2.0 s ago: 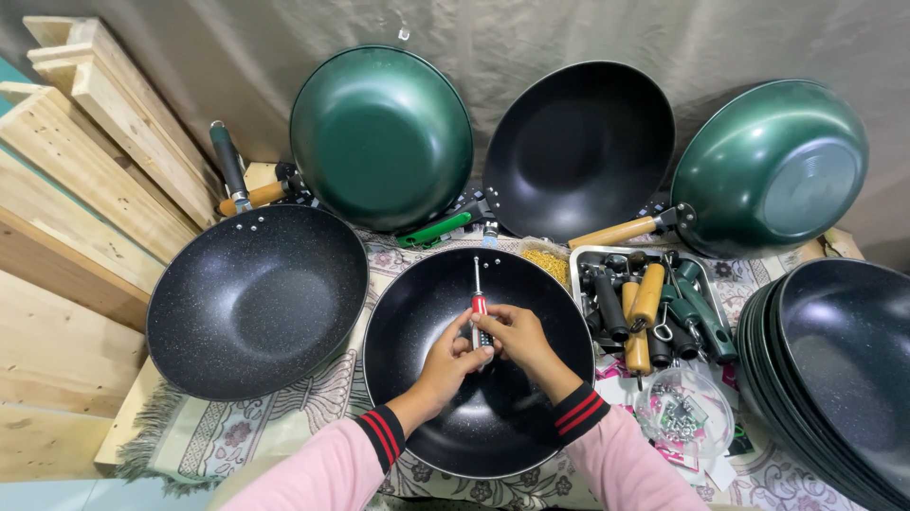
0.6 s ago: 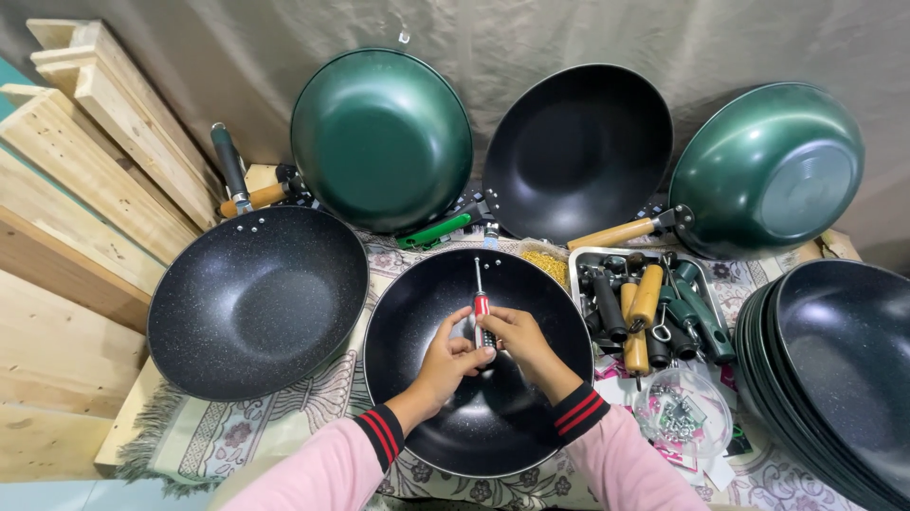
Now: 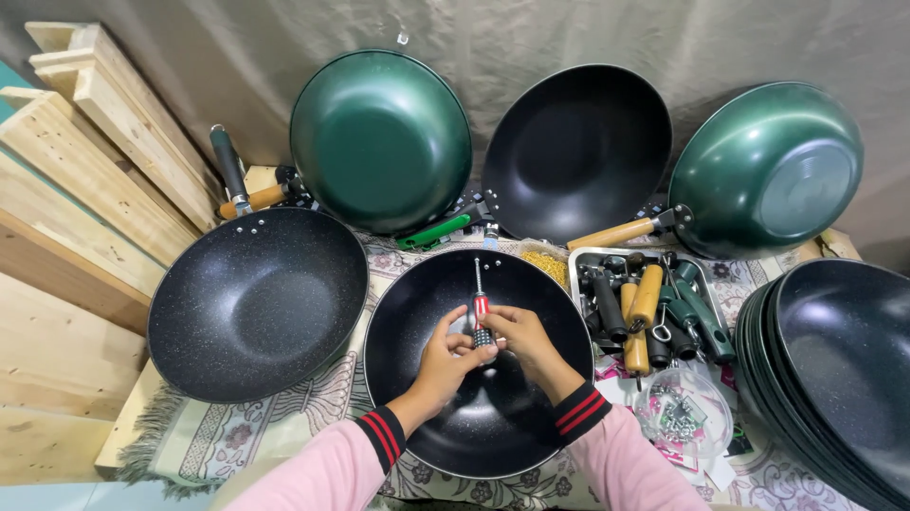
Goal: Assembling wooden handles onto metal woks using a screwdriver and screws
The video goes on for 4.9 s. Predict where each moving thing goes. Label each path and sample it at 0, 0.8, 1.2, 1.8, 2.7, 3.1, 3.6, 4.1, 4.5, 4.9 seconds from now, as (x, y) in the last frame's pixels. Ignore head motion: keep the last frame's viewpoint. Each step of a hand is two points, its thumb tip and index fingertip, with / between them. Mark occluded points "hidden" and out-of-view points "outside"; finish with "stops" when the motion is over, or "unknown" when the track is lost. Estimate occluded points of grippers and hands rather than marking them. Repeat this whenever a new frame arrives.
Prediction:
red and white screwdriver: (481, 305) (516, 299) (615, 273) (609, 273) (617, 261) (621, 254) (623, 265) stops
black speckled wok: (479, 366) (479, 366) (479, 366) (483, 351) (481, 353) (473, 356) (465, 378) stops
black cylindrical handle: (609, 305) (609, 305) hidden hidden hidden hidden (607, 306) (596, 311) (597, 311) (612, 282)
left hand: (495, 352)/(465, 310) (530, 357)/(496, 290) (605, 325)/(584, 269) (613, 334)/(587, 272) (589, 403)/(618, 377) (549, 292)/(548, 254) (539, 313)/(534, 282) (597, 332)/(583, 310) (599, 335)/(588, 307) (599, 318)/(600, 272)
right hand: (478, 317)/(481, 313) (496, 308)/(502, 300) (578, 291)/(587, 275) (583, 283)/(602, 279) (587, 286)/(578, 252) (586, 289)/(570, 284) (615, 290)/(603, 268) (612, 328)/(599, 302) (613, 329)/(600, 304) (612, 304)/(613, 277)

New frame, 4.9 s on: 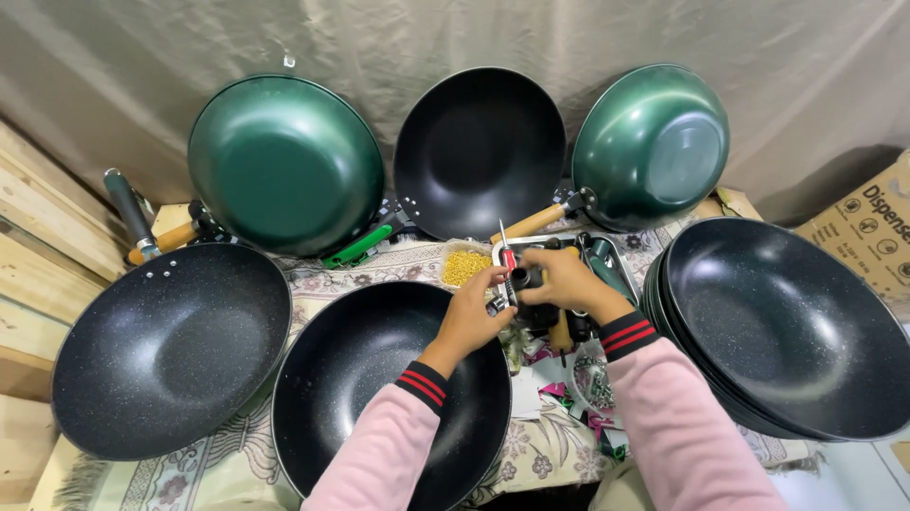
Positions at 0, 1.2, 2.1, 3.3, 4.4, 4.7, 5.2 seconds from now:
black speckled wok: (391, 397) (391, 397) (386, 409) (396, 437) stops
black cylindrical handle: (522, 278) (509, 282) (536, 258) (495, 271) (487, 273) stops
left hand: (514, 315)/(508, 271) (502, 287)/(478, 257) (470, 337)/(463, 310) (476, 318)/(462, 307) (476, 319)/(460, 309) (475, 319)/(459, 311) (476, 310)/(462, 299)
right hand: (524, 299)/(522, 273) (505, 254)/(510, 247) (536, 241)/(564, 227) (496, 255)/(530, 237) (480, 275)/(515, 233) (475, 283)/(508, 240) (471, 285)/(505, 244)

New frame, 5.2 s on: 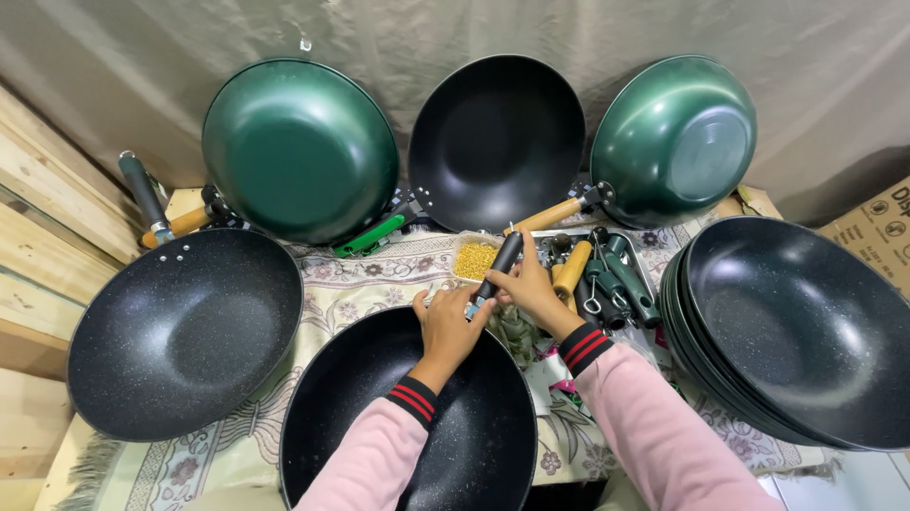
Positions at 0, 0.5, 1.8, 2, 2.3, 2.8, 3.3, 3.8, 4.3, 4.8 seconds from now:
green end cap with long eye bolt: hidden hidden (601, 263) (608, 250) (615, 223) (491, 309) (468, 304) (477, 313) (470, 322) (473, 328)
left hand: (492, 300)/(478, 289) (516, 297)/(488, 262) (619, 339)/(596, 288) (611, 356)/(607, 305) (545, 347)/(554, 323) (460, 325)/(464, 308) (465, 330)/(481, 335) (474, 335)/(499, 342) (472, 349)/(475, 299) (486, 347)/(479, 331)
right hand: (487, 275)/(523, 235) (566, 243)/(574, 228) (602, 277)/(614, 267) (610, 259)/(625, 251) (610, 239)/(612, 218) (499, 325)/(475, 301) (478, 268)/(467, 283) (479, 275)/(471, 285) (477, 292)/(469, 304) (471, 291)/(461, 306)

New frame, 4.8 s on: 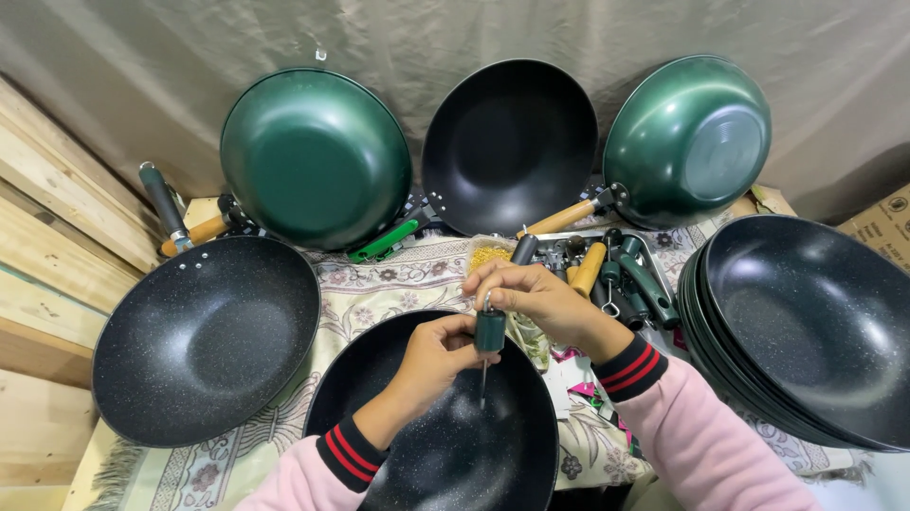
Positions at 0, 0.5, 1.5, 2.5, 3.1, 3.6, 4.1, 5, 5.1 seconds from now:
black speckled wok: (431, 426) (431, 426) (431, 426) (416, 436) (410, 455) stops
black cylindrical handle: (523, 251) (523, 251) (523, 251) (513, 280) (523, 302) (516, 299) (505, 294) stops
green end cap with long eye bolt: (489, 331) (483, 312) (582, 232) (630, 215) (606, 221) (540, 250) (531, 253) stops
left hand: (502, 350)/(494, 334) (480, 323)/(484, 331) (479, 318)/(492, 316) (516, 307)/(489, 313) (524, 331)/(497, 338) (519, 328)/(491, 337) (509, 321)/(483, 330) stops
right hand: (487, 294)/(477, 309) (478, 272)/(466, 282) (613, 205)/(609, 192) (663, 193)/(664, 189) (632, 200)/(637, 196) (548, 221)/(546, 216) (536, 226)/(535, 218) (531, 236)/(537, 230) (532, 234)/(537, 230)

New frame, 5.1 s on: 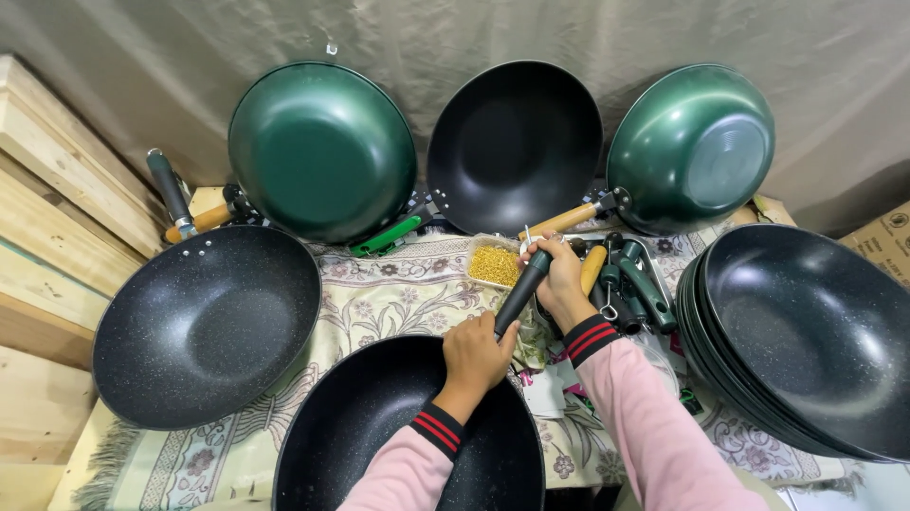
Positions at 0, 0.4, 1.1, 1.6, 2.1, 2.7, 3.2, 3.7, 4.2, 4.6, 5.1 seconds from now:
right hand: (543, 235)/(548, 231) (580, 227)/(548, 229) (578, 236)/(538, 225) (553, 231)/(540, 228) (572, 235)/(537, 223) (575, 236)/(538, 222) (559, 231)/(547, 230) (573, 232)/(557, 233) (545, 233)/(547, 227) (566, 237)/(537, 222) (553, 233)/(541, 225)

